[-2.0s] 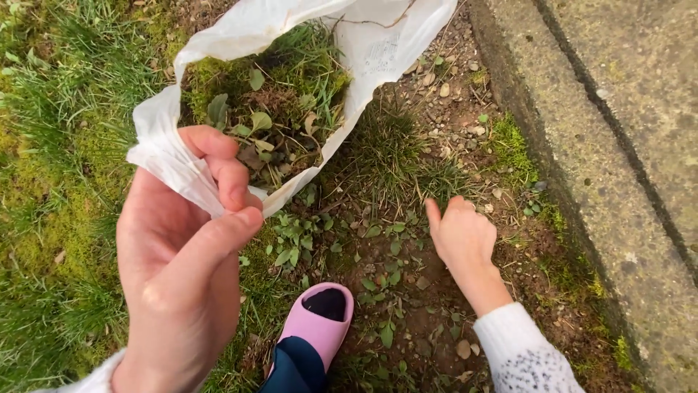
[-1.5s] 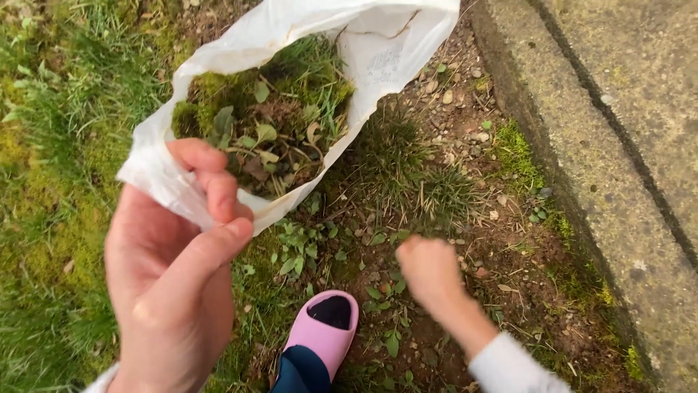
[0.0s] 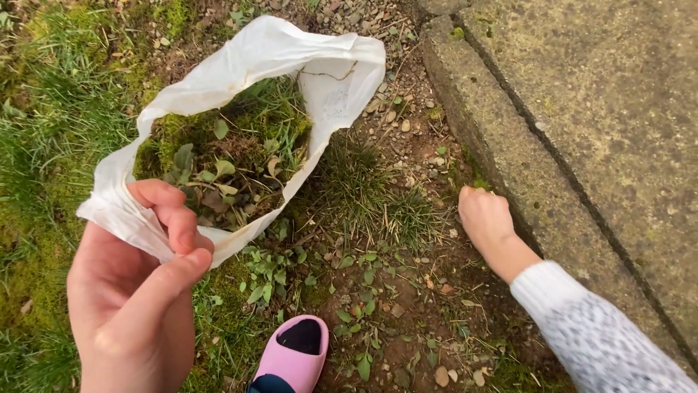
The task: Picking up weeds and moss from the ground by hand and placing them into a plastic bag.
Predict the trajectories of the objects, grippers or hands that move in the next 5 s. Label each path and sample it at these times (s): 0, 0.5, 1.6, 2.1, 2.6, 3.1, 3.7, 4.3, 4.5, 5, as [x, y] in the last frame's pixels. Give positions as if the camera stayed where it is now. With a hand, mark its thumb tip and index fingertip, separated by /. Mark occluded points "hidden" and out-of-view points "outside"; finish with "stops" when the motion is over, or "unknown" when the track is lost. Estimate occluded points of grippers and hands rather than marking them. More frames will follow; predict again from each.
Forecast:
white plastic bag: [234, 147] [243, 149] hidden hidden outside outside outside outside [1, 154] [31, 196]
clump of green moss: [471, 186] [451, 268] hidden hidden hidden hidden hidden hidden hidden hidden
small clump of moss and weeds: hidden hidden [429, 92] [414, 92] [403, 92] [360, 41] outside hidden hidden hidden
left hand: [202, 255]/[171, 199] [227, 256]/[198, 200] unknown
right hand: [473, 205]/[475, 209] [474, 281]/[460, 275] [483, 90]/[498, 100] [387, 97]/[422, 98] [414, 114]/[419, 120] [379, 65]/[401, 75] outside [349, 58]/[351, 61] [338, 96]/[340, 92] [333, 105]/[338, 100]

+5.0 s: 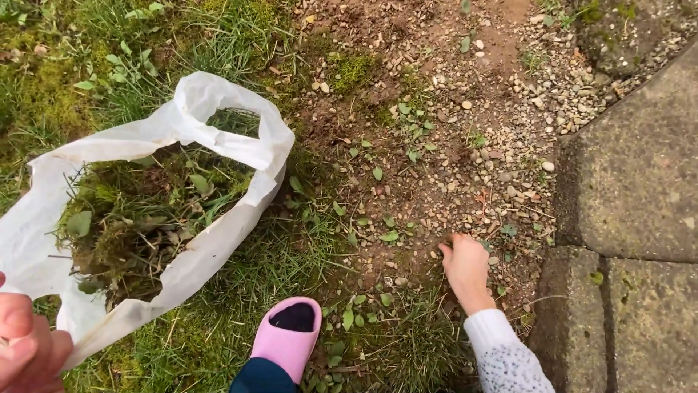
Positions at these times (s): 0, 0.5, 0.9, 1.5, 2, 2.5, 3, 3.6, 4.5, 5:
white plastic bag: [147, 218] [150, 211] [162, 205] [149, 205] [149, 199] [131, 204] [117, 204] [124, 207] [117, 198] [80, 183]
small broadleaf weed: [389, 233] [389, 233] [399, 223] [476, 212] [132, 263] [126, 264] [126, 264] [126, 264] hidden hidden
bunch of leafy weeds: hidden [343, 216] [343, 216] [343, 216] [343, 216] [331, 203] [321, 192] [325, 193] [330, 212] [106, 216]
left hand: [33, 342]/[27, 331] [51, 334]/[15, 277] [71, 321]/[42, 269] [71, 299]/[37, 254] [24, 327]/outside [10, 326]/outside outside outside outside outside
right hand: [440, 248]/[445, 243] [401, 240]/[414, 222] [407, 235]/[412, 235] [457, 225]/[459, 239] [186, 231]/[164, 200] [304, 214]/[312, 186] [299, 192]/[299, 179] [308, 210]/[338, 199] [322, 223]/[327, 233] [118, 221]/[100, 174]

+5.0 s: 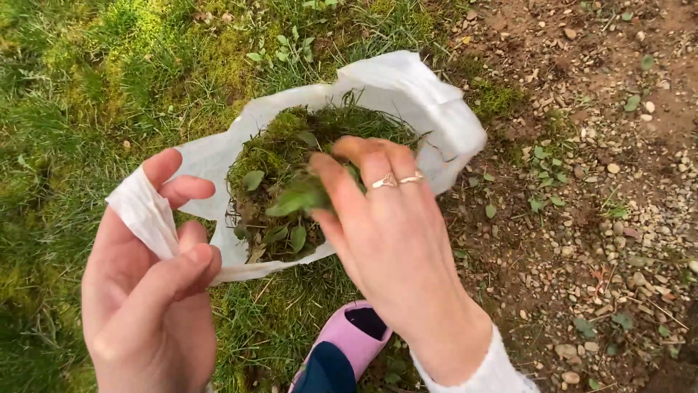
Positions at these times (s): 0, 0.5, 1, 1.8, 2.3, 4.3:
white plastic bag: [305, 169] [316, 190] [316, 190] [317, 184] [307, 186] [273, 194]
small weed with soil: hidden [444, 247] [446, 239] [515, 312] hidden hidden
left hand: [197, 253]/[177, 162] [197, 246]/[172, 165] [220, 254]/[200, 176] [235, 245]/[211, 170] [200, 243]/[175, 174] [140, 252]/[133, 250]
right hand: [324, 210]/[327, 168] [471, 258]/[482, 265] [441, 241]/[446, 258] [512, 307]/[492, 312] [491, 229]/[483, 218] [528, 186]/[535, 175]

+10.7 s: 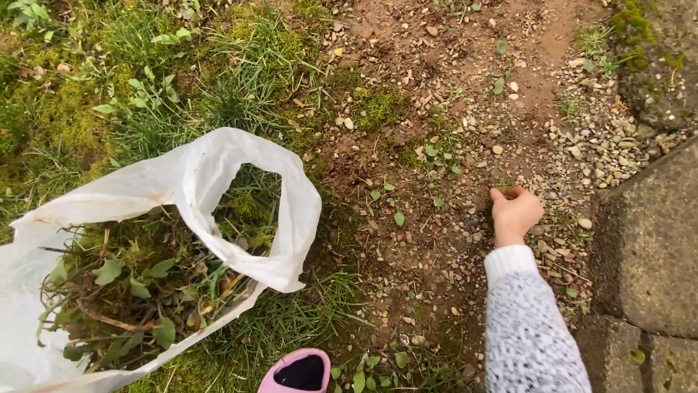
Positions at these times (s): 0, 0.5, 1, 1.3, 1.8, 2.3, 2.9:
white plastic bag: hidden hidden [108, 292] [119, 288] [123, 287] [125, 285] [115, 291]
small grass tuft: [505, 186] [461, 224] [225, 331] [95, 363] stops
small leafy weed sprigs: [438, 156] [438, 156] [438, 156] [438, 156] [438, 156] [427, 199] [434, 202]
right hand: [488, 192]/[500, 194] [453, 231]/[457, 231] outside/[109, 390] [400, 242]/[412, 222] [421, 182]/[439, 173] [414, 204]/[419, 198] [425, 205]/[432, 203]

